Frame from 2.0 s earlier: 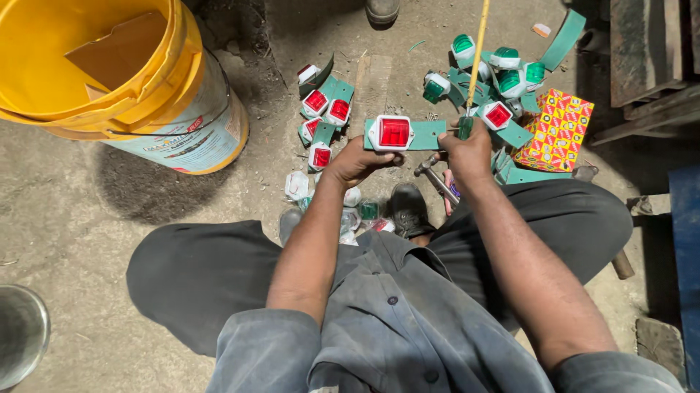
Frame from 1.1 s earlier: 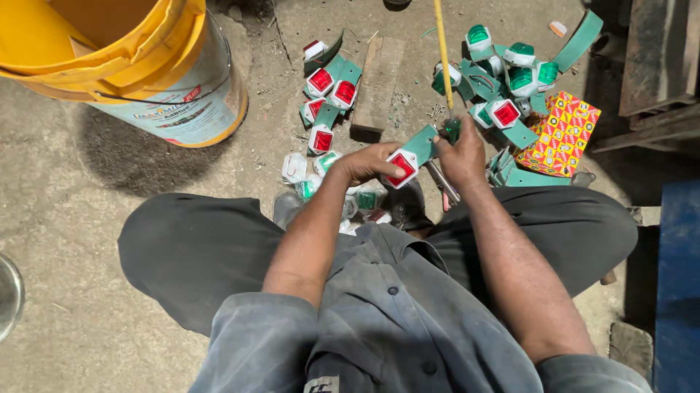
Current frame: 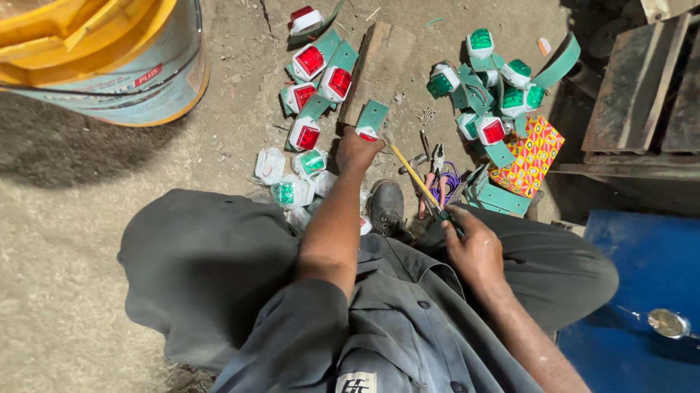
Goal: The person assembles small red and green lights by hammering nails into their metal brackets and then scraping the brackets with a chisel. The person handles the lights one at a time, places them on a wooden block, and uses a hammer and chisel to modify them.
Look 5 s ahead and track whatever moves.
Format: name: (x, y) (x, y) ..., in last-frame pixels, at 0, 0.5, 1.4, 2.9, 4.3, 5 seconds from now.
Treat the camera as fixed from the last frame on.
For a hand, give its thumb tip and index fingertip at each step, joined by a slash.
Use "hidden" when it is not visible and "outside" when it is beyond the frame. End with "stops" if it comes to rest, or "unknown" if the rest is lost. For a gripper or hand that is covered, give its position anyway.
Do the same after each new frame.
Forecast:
screwdriver with yellow shaft and green handle: (425, 191) (422, 183) (420, 178) (423, 171) (429, 160) (431, 150)
right hand: (445, 223)/(450, 207) (447, 218)/(450, 202) (451, 216)/(451, 198) (453, 203)/(456, 189) (459, 175)/(464, 177) (476, 178)/(480, 160)

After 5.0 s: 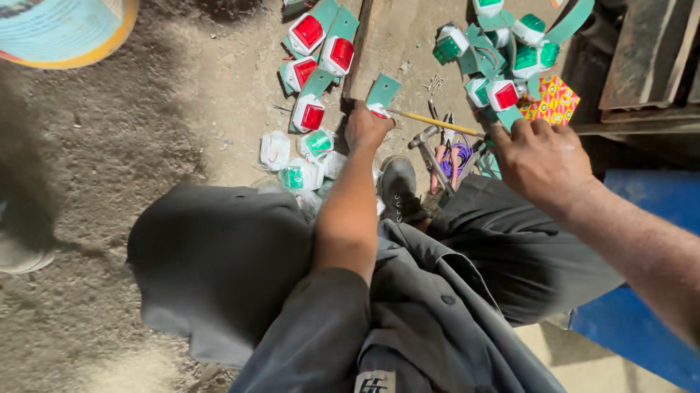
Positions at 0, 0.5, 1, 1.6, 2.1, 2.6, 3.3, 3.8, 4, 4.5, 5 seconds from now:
screwdriver with yellow shaft and green handle: (446, 126) (450, 126) (445, 130) (442, 135) (441, 130) (440, 133) (434, 146) (435, 141) (440, 145) (439, 153) (436, 154)
right hand: (496, 154)/(501, 134) (494, 157)/(500, 137) (492, 162)/(501, 142) (501, 170)/(480, 142) (482, 161)/(464, 136) (485, 168)/(477, 150) (473, 176)/(462, 158) (474, 163)/(463, 147) (475, 164)/(468, 146) (475, 174)/(462, 159) (462, 179)/(450, 167)

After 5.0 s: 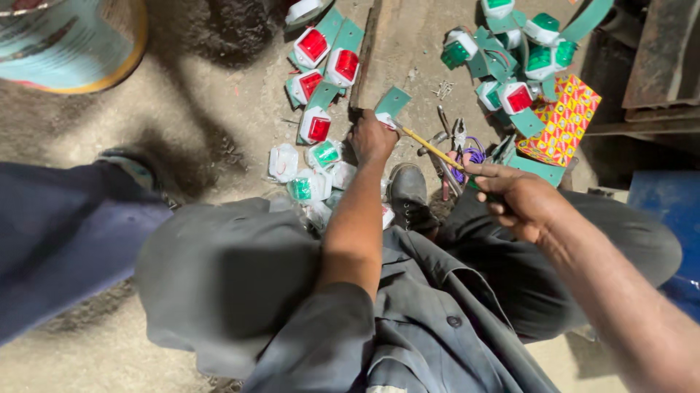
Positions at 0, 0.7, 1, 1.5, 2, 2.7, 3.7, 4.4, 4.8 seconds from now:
right hand: (476, 185)/(463, 172) (493, 195)/(468, 165) (482, 183)/(472, 167) (470, 197)/(463, 174) (486, 189)/(467, 164) (481, 187)/(473, 173) (479, 183)/(477, 170) (477, 189)/(465, 176) (474, 181)/(465, 178)

